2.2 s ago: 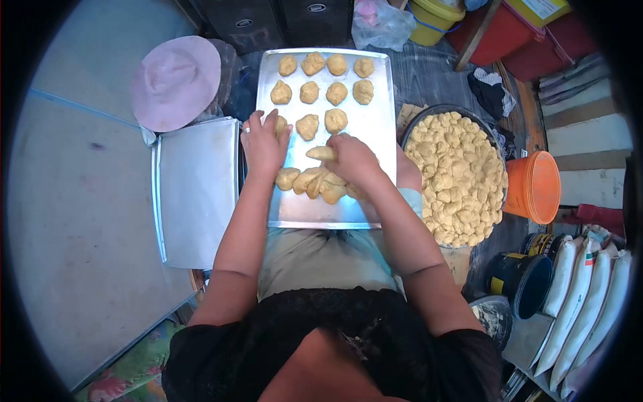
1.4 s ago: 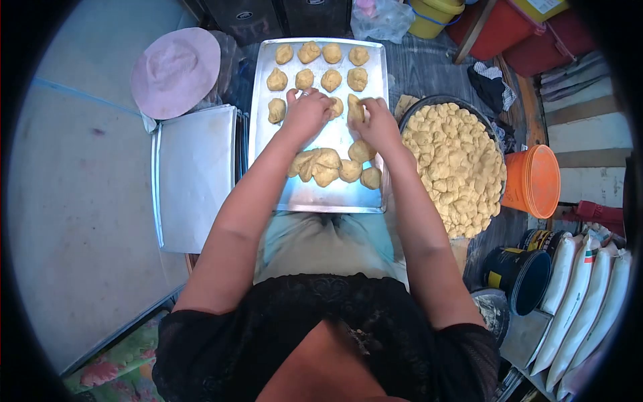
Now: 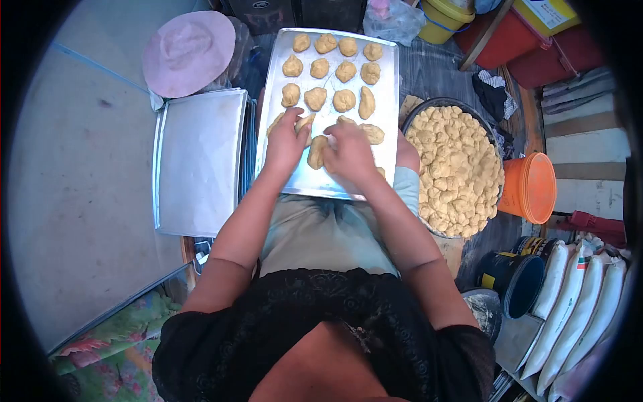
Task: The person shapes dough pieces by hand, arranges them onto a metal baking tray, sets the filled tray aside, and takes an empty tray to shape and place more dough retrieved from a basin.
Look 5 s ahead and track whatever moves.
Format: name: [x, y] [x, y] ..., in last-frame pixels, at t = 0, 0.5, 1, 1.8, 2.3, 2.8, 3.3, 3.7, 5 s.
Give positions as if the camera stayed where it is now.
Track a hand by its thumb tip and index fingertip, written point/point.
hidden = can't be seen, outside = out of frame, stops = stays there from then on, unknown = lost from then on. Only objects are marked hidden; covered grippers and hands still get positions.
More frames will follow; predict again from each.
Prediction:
dough piece: [304, 123] [318, 128] stops
dough piece: hidden [313, 168] [287, 162] [285, 158] [284, 156] [284, 156] [284, 156] [289, 162] [285, 158]
dough piece: hidden [330, 166] [312, 165] stops
dough piece: hidden hidden hidden [353, 172] [353, 172] [345, 167] [338, 166] stops
left hand: [309, 125]/[303, 114] [310, 178]/[318, 162] [287, 164]/[284, 144] [307, 137]/[304, 120] [340, 142]/[345, 132] [305, 178]/[312, 164] [309, 178]/[316, 159] [289, 165]/[287, 151] [303, 99]/[298, 79]
right hand: [325, 147]/[328, 129] [347, 182]/[348, 156] [310, 180]/[320, 163] [342, 143]/[345, 118] [360, 141]/[373, 135] [346, 173]/[350, 157] [366, 183]/[374, 168] [360, 175]/[369, 165] [349, 110]/[346, 89]

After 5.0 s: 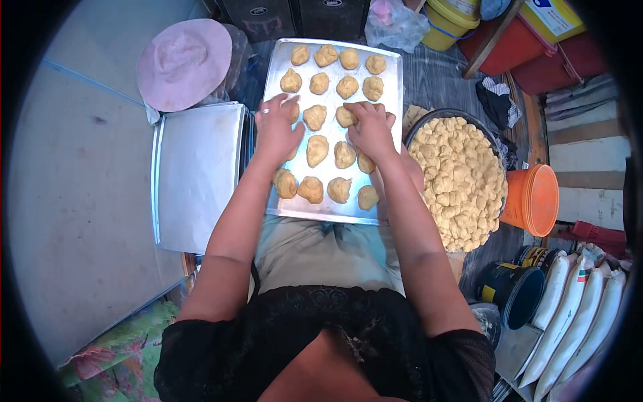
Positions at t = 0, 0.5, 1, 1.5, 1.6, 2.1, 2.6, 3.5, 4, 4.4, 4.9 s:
metal baking tray: [200, 176] [200, 176] [200, 176] [200, 176] [200, 176] [200, 176] [200, 176] [198, 179] [239, 169] [333, 126] [330, 129]
left hand: [301, 119]/[296, 97] [317, 165]/[314, 143] [286, 156]/[279, 137] [312, 202]/[316, 184] [311, 202]/[315, 184] [298, 165]/[300, 149] [312, 83]/[309, 63] [231, 238]/[214, 214] [184, 202]/[164, 195] [266, 142]/[256, 119] [261, 138]/[256, 121]
right hand: [350, 130]/[347, 107] [347, 166]/[344, 143] [366, 169]/[374, 146] [347, 204]/[351, 181] [353, 206]/[359, 182] [372, 159]/[374, 141] [362, 91]/[365, 71] [233, 230]/[234, 211] [274, 191]/[262, 185] [392, 152]/[410, 135] [405, 114]/[446, 85]

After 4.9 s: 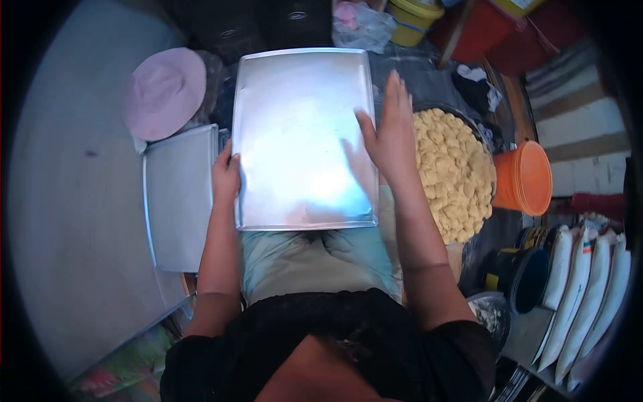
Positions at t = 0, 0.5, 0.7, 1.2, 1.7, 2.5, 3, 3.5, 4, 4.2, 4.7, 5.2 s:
bunch of dough pieces: hidden hidden hidden [452, 191] [458, 181] [448, 180] [483, 127] [294, 140] [301, 151] stops
dough piece: hidden hidden hidden hidden hidden hidden hidden hidden [273, 110] [272, 80] [267, 72] [258, 78]
dough piece: hidden hidden hidden hidden hidden hidden hidden hidden hidden hidden [305, 98] [324, 83]
left hand: [236, 156]/[231, 140] [243, 144]/[238, 126] [397, 135]/[397, 114] [439, 198]/[447, 166] [446, 197]/[456, 171] [438, 183]/[449, 169] [467, 132]/[475, 115] [281, 150]/[277, 121] [266, 115]/[268, 87] [259, 81]/[261, 65] [266, 77]/[263, 69] [288, 72]/[288, 67]
right hand: [357, 111]/[394, 75] [333, 125]/[350, 94] [461, 173]/[485, 171] [442, 214]/[466, 197] [452, 192]/[465, 171] [442, 189]/[455, 171] [473, 140]/[492, 119] [303, 166]/[304, 118] [287, 106]/[287, 99] [292, 111]/[287, 98] [288, 87]/[296, 77] [319, 96]/[314, 79]

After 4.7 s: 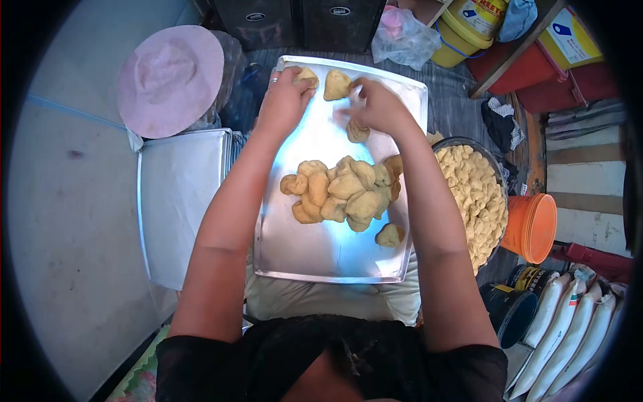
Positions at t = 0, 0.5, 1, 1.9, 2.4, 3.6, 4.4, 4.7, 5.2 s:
bunch of dough pieces: [342, 190] [342, 190] [342, 190] [342, 190] [342, 190] [342, 190] [342, 190] [342, 190] [346, 229]
dough piece: [306, 78] [294, 83] [294, 83] [304, 77] [310, 73] [307, 79] stops
dough piece: hidden [364, 90] [378, 94] [370, 92] stops
dough piece: [358, 131] [382, 114] [402, 101] [397, 96] [394, 93] [398, 97] stops
left hand: [310, 90]/[307, 78] [340, 90]/[339, 82] [374, 100]/[380, 92] [336, 93]/[331, 70] [323, 87]/[323, 70] [297, 131]/[291, 116] [363, 130]/[365, 114] [367, 135]/[374, 123] [365, 216]/[368, 199]
right hand: [340, 113]/[349, 100] [378, 135]/[374, 110] [408, 95]/[417, 85] [379, 100]/[386, 78] [395, 104]/[399, 87] [333, 121]/[341, 110] [398, 126]/[404, 121] [388, 139]/[400, 125] [387, 217]/[387, 200]

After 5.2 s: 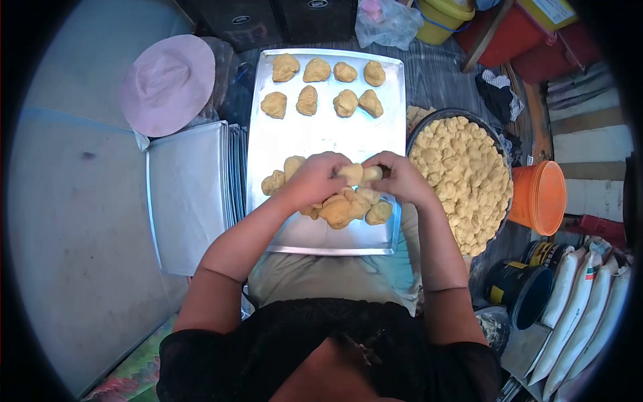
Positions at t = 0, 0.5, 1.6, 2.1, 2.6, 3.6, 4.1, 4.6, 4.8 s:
bunch of dough pieces: [330, 196] [326, 200] [326, 200] [326, 200] [326, 200] [326, 200] [326, 200] [335, 211] hidden
dough piece: hidden hidden hidden hidden [273, 180] [278, 194] [274, 196] [269, 198] [269, 198]
dough piece: hidden hidden hidden hidden hidden [319, 197] [306, 182] [302, 189] [302, 189]
dough piece: hidden hidden hidden hidden hidden hidden [335, 208] [340, 188] [340, 188]
left hand: [345, 181]/[349, 165] [273, 110]/[261, 97] [275, 141]/[273, 125] [309, 151]/[315, 141] [340, 154]/[346, 138] [278, 197]/[275, 181] [301, 187]/[299, 180] [318, 239]/[315, 220] [303, 249]/[309, 240]
right hand: [369, 182]/[369, 166] [320, 115]/[325, 98] [305, 146]/[309, 130] [326, 154]/[347, 136] [372, 141]/[378, 138] [368, 197]/[370, 181] [331, 218]/[333, 195] [353, 230]/[363, 212] [350, 248]/[357, 223]

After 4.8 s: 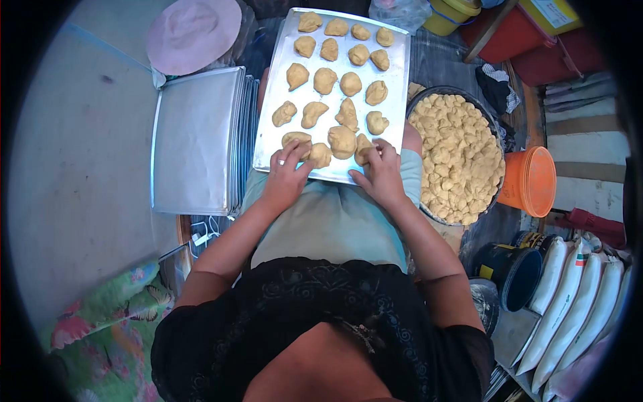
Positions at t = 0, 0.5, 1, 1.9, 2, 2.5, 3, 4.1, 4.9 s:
dough piece: [364, 150] [372, 160] [461, 145] hidden hidden hidden hidden hidden hidden
left hand: [307, 171]/[315, 160] [301, 165]/[295, 151] [301, 146]/[302, 130] [314, 125]/[311, 108] [316, 118]/[312, 100] [306, 78]/[300, 59] [318, 119]/[319, 102] [308, 155]/[309, 135] [353, 163]/[347, 148]
right hand: [353, 174]/[362, 148] [362, 162]/[371, 143] [452, 142]/[462, 129] [332, 141]/[337, 128] [336, 127]/[342, 114] [369, 92]/[379, 73] [379, 123]/[378, 108] [348, 153]/[356, 137] [366, 157]/[366, 142]

